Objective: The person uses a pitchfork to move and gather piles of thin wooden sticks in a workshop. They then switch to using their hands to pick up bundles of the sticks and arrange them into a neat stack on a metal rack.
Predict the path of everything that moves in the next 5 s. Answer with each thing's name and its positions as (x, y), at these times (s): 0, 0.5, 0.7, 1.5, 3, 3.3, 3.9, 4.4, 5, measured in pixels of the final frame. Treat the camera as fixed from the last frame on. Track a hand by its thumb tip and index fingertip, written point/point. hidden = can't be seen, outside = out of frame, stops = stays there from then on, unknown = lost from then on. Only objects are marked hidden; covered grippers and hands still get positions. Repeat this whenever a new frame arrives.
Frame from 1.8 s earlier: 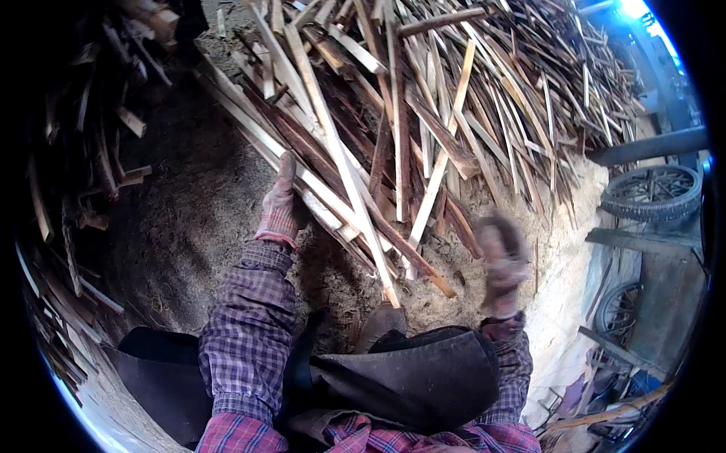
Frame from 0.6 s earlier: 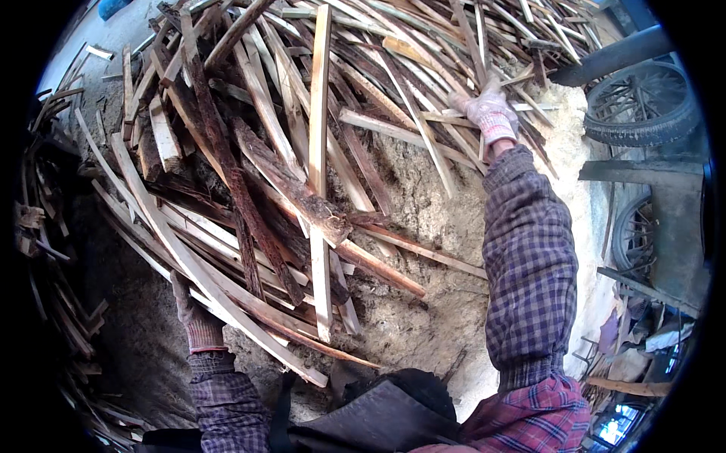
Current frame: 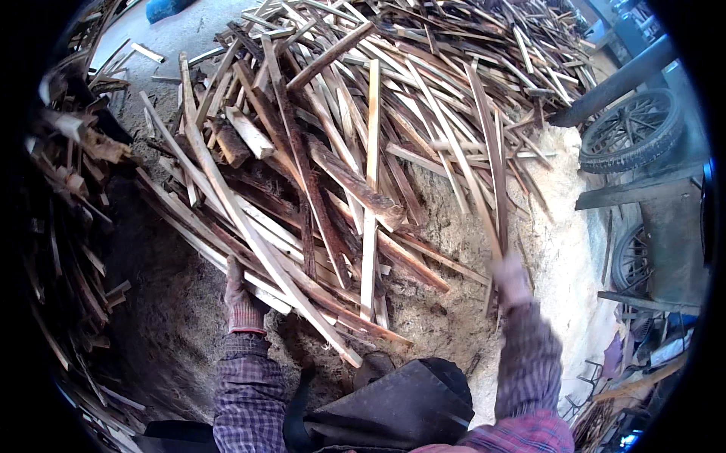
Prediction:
bundle of wooden sticks: (284, 232) (276, 227) (285, 229) (284, 229) (293, 227) (290, 222) (287, 221) (295, 231) (255, 237)
handful of thin wooden sticks: (482, 181) (447, 116) (315, 147) (313, 157) (362, 154) (338, 168) (343, 159) (367, 174) (309, 182)
left hand: (230, 254)/(242, 248) (235, 254)/(249, 244) (241, 250)/(259, 238) (243, 248)/(257, 240) (245, 270)/(261, 257) (236, 274)/(252, 262) (245, 271)/(264, 258) (243, 266)/(262, 256) (226, 287)/(246, 275)
right hand: (489, 260)/(502, 250) (440, 210)/(461, 178) (372, 209)/(402, 171) (359, 225)/(385, 200) (409, 190)/(412, 182) (376, 217)/(390, 186) (364, 226)/(396, 196) (391, 217)/(399, 189) (314, 252)/(355, 224)

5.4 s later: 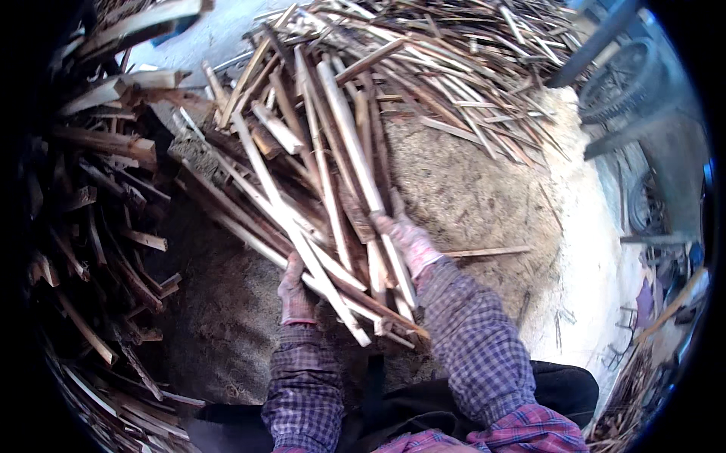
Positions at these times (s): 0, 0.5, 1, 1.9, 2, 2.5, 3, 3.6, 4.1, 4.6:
bundle of wooden sticks: (312, 210) (307, 229) (316, 235) (323, 253) (321, 262) (330, 286) (333, 372) outside hidden hidden
handful of thin wooden sticks: (357, 170) (360, 205) hidden hidden hidden hidden hidden hidden hidden hidden
left hand: (295, 255)/(304, 246) (283, 286)/(296, 277) (278, 279)/(292, 272) (293, 302)/(314, 291) (282, 312)/(303, 304) (284, 317)/(297, 315) (291, 416)/(308, 413) outside unknown
right hand: (373, 218)/(392, 194) (368, 259)/(377, 238) (383, 214)/(363, 236) (394, 246)/(369, 258) (388, 252)/(365, 264) (382, 290)/(365, 301) (408, 390)/(396, 379) outside unknown

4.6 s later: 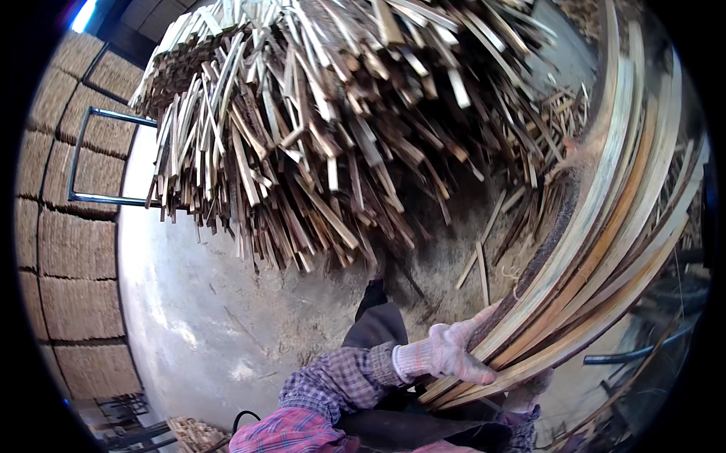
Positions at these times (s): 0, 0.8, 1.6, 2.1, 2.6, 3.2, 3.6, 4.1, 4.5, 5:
bundle of wooden sticks: (596, 243) (290, 76) hidden hidden hidden hidden hidden hidden hidden hidden
pale wooden slat: hidden hidden (489, 291) (485, 292) (531, 319) (553, 296) (579, 259) (556, 209) (551, 193) hidden
thin bark-edged stick: hidden hidden (505, 332) (505, 332) (516, 336) (544, 299) (570, 264) hidden hidden hidden
long pale wooden slat: (481, 240) (481, 240) (481, 240) (481, 240) (489, 240) (465, 235) (521, 213) (528, 192) (520, 176) (523, 183)
bundle of pale and bark-covered slats: hidden hidden hidden hidden (538, 219) (538, 219) (538, 219) (536, 211) (530, 198) (533, 202)
left hand: (489, 385)/(491, 308) (275, 78)/(275, 80) (458, 276)/(456, 263) (480, 263)/(483, 237) (485, 242)/(487, 244) (473, 246)/(472, 247) (526, 234)/(521, 223) (539, 210)/(520, 183) (525, 197)/(522, 190) (523, 198)/(513, 191)
right hand: (542, 364)/(532, 345) (299, 78)/(329, 60) (501, 339)/(508, 341) (490, 335)/(494, 332) (493, 341)/(503, 345) (530, 305)/(536, 310) (559, 267)/(564, 270) (540, 216)/(560, 221) (530, 214)/(546, 215) (538, 215)/(533, 211)

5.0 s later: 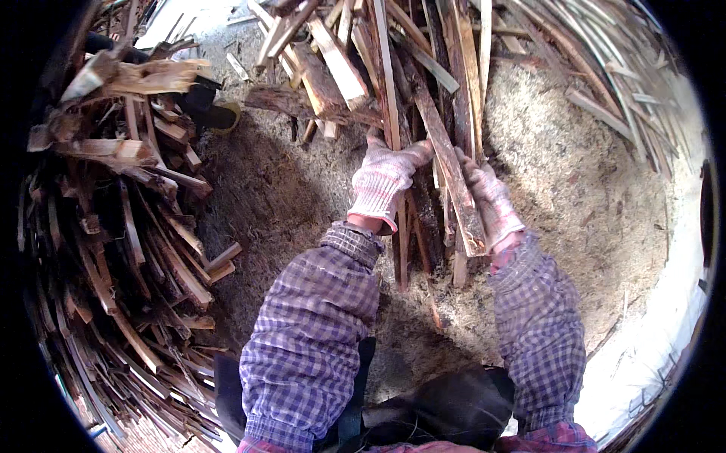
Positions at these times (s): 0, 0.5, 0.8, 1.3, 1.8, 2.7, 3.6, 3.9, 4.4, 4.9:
long pale wooden slat: (390, 108) (394, 93) (387, 118) (396, 118) (414, 199) hidden hidden hidden hidden hidden
bundle of pale and bark-covered slats: (431, 130) (434, 109) (424, 126) (433, 136) (442, 197) (448, 189) (445, 184) (455, 176) (442, 171) (416, 177)
left hand: (407, 140)/(385, 137) (420, 142)/(398, 131) (417, 147)/(407, 147) (427, 175)/(396, 167) (443, 275)/(424, 255) (307, 197)/(328, 192) (327, 122)/(297, 107) (322, 118)/(292, 107) (324, 109)/(307, 96) (358, 177)/(366, 164)
right hand: (462, 156)/(449, 149) (451, 161)/(462, 140) (425, 169)/(435, 156) (429, 192)/(456, 153) (440, 255)/(454, 220) (450, 270)/(479, 222) (443, 278)/(468, 218) (460, 261)/(490, 210) (461, 231)/(480, 178) (459, 266)/(448, 241)

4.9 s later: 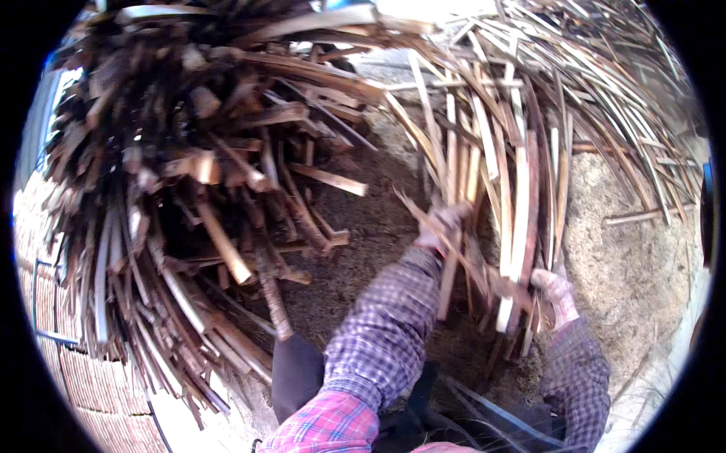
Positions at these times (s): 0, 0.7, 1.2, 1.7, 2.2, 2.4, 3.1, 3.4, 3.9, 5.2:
bundle of pale and bark-covered slats: (510, 210) (498, 250) (492, 286) (496, 278) (478, 273) (488, 270) (503, 267) (491, 272) (483, 292) (493, 283)
orange-brown flat slat: hidden (427, 181) (427, 181) (427, 181) (397, 188) (418, 188) (522, 168) (459, 173) (445, 206) hidden
dark bark-covered stick: hidden hidden (432, 166) (432, 166) (432, 166) (432, 166) (427, 166) (426, 165) (424, 165) (429, 224)
left hand: (461, 210)/(464, 205) (462, 319)/(446, 298) (400, 319)/(402, 304) (453, 275)/(455, 231) (396, 170)/(399, 161) (419, 165)/(426, 157) (581, 50)/(563, 59) (470, 154)/(436, 158) (421, 163)/(423, 160) (455, 199)/(422, 187)
right hand: (536, 275)/(527, 259) (520, 330)/(511, 326) (516, 357)/(503, 342) (519, 341)/(513, 331) (496, 347)/(500, 328) (502, 339)/(503, 325) (518, 334)/(522, 317) (503, 339)/(516, 317) (504, 345)/(521, 324) (516, 345)/(525, 324)

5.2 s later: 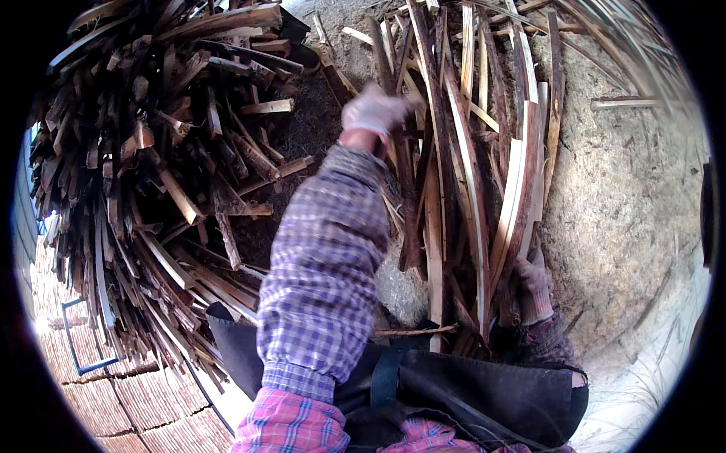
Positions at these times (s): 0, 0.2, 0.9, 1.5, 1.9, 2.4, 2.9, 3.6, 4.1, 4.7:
bundle of pale and bark-covered slats: (476, 181) (477, 180) (467, 176) (463, 168) (496, 153) (497, 168) (489, 158) (484, 155) (475, 174) (483, 238)
dark bark-covered stick: (395, 130) (404, 125) (442, 145) hidden hidden hidden hidden hidden hidden hidden
left hand: (407, 95)/(371, 92) (406, 126)/(389, 118) (358, 152)/(363, 137) (398, 139)/(403, 133) (448, 152)/(450, 146) (441, 150)/(450, 147) (433, 184)/(449, 178) (437, 181)/(459, 183) (426, 212)/(443, 210) (413, 261)/(438, 258)
right hand: (514, 252)/(524, 227) (510, 253)/(524, 227) (555, 219)/(546, 201) (549, 184)/(538, 179) (565, 203)/(558, 198) (558, 171)/(550, 169) (512, 218)/(540, 189) (522, 216)/(534, 194) (525, 222)/(525, 205) (519, 270)/(528, 259)

